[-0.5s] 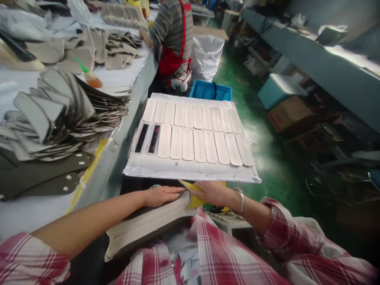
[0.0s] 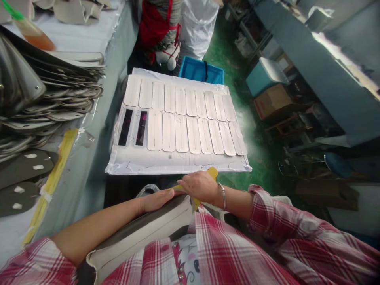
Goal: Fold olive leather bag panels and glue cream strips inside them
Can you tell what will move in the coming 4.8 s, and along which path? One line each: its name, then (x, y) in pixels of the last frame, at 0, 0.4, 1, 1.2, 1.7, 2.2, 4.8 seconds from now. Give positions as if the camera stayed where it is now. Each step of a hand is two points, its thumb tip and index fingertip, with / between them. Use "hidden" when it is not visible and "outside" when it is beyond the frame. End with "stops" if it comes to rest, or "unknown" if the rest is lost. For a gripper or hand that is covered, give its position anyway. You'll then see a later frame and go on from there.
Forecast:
yellow forked plastic tool: (199, 188) (198, 187) (197, 187) (194, 185) (198, 187) (200, 186) (202, 220)
left hand: (176, 192)/(187, 202) (174, 188)/(184, 196) (177, 196)/(179, 207) (176, 199)/(180, 205) (179, 197)/(181, 207) (182, 199)/(186, 202) (185, 222)/(186, 191)
right hand: (178, 183)/(187, 188) (176, 187)/(181, 190) (175, 191)/(183, 191) (172, 192)/(181, 191) (174, 192)/(183, 193) (177, 194)/(185, 194) (198, 214)/(192, 215)

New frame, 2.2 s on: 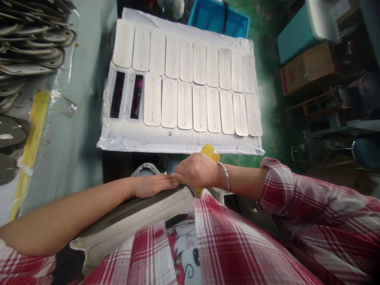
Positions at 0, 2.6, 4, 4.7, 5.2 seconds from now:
yellow forked plastic tool: (201, 169) (201, 208) (202, 157) (183, 147) (204, 165)
left hand: (177, 182)/(183, 184) (180, 206)/(182, 174) (189, 214)/(179, 183) (188, 211)/(178, 180) (189, 216)/(171, 181)
right hand: (172, 176)/(182, 176) (195, 200)/(189, 200) (194, 150)/(184, 149) (168, 147)/(171, 149) (194, 164)/(203, 179)

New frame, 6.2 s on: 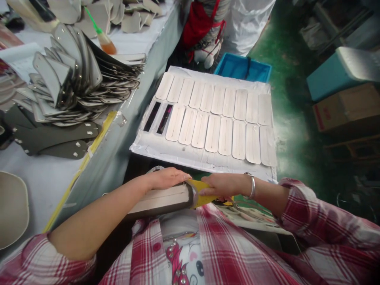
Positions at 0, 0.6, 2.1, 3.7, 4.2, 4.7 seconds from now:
olive leather bag body with cream bottom strip: (153, 201) (153, 202) (154, 207) (152, 205) (152, 205) (146, 213)
yellow forked plastic tool: (203, 192) (206, 188) (203, 207) (202, 182) (188, 159) hidden
left hand: (189, 175)/(193, 179) (190, 181)/(196, 184) (194, 188)/(200, 187) (180, 190)/(185, 187) (178, 189)/(180, 186) (149, 194)/(154, 183)
right hand: (202, 197)/(209, 196) (203, 191)/(208, 186) (202, 204)/(209, 210) (188, 181)/(189, 187) (176, 158)/(179, 163) unknown

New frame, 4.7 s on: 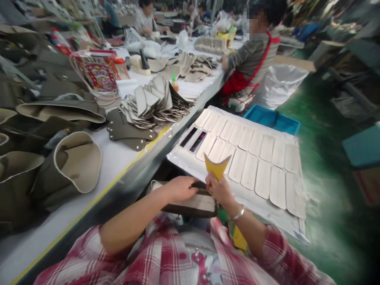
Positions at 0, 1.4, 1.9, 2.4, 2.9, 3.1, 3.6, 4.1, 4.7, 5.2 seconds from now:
olive leather bag body with cream bottom strip: (185, 203) (175, 196) (177, 196) (178, 194) (169, 187) (172, 191) (168, 197) (176, 202) (174, 204) (175, 198)
yellow forked plastic tool: hidden (156, 169) (156, 170) (159, 169) (169, 175) (174, 177) (173, 207) (164, 241) (148, 235) (142, 223)
left hand: (193, 189)/(194, 184) (135, 181)/(152, 183) (144, 189)/(148, 188) (144, 190)/(150, 189) (149, 178)/(156, 176) (145, 176)/(156, 176) (150, 184)/(156, 183) (155, 184)/(158, 186) (144, 186)/(152, 191) (134, 178)/(154, 179)

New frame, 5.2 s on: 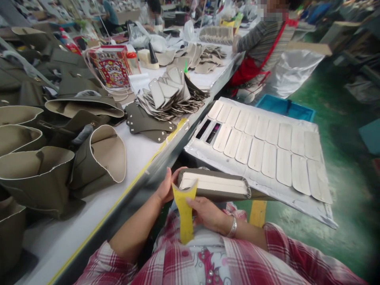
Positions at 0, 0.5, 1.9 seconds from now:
yellow forked plastic tool: (185, 209) (185, 203) (195, 200)
left hand: (170, 167)/(187, 168) (175, 165)/(187, 167) (205, 171)/(196, 171)
right hand: (186, 198)/(181, 206) (186, 194)/(182, 203) (194, 195)/(192, 202)

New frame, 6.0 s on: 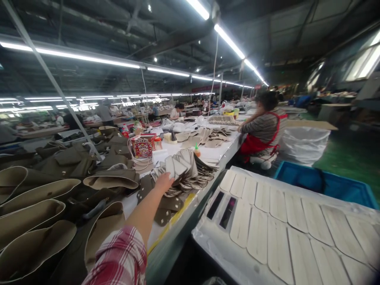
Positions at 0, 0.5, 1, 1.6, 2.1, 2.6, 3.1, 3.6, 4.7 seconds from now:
olive leather base panel with studs: hidden (153, 168) outside outside outside outside outside outside outside
left hand: (173, 179)/(171, 175) (151, 166)/(150, 164) outside outside outside outside outside outside outside

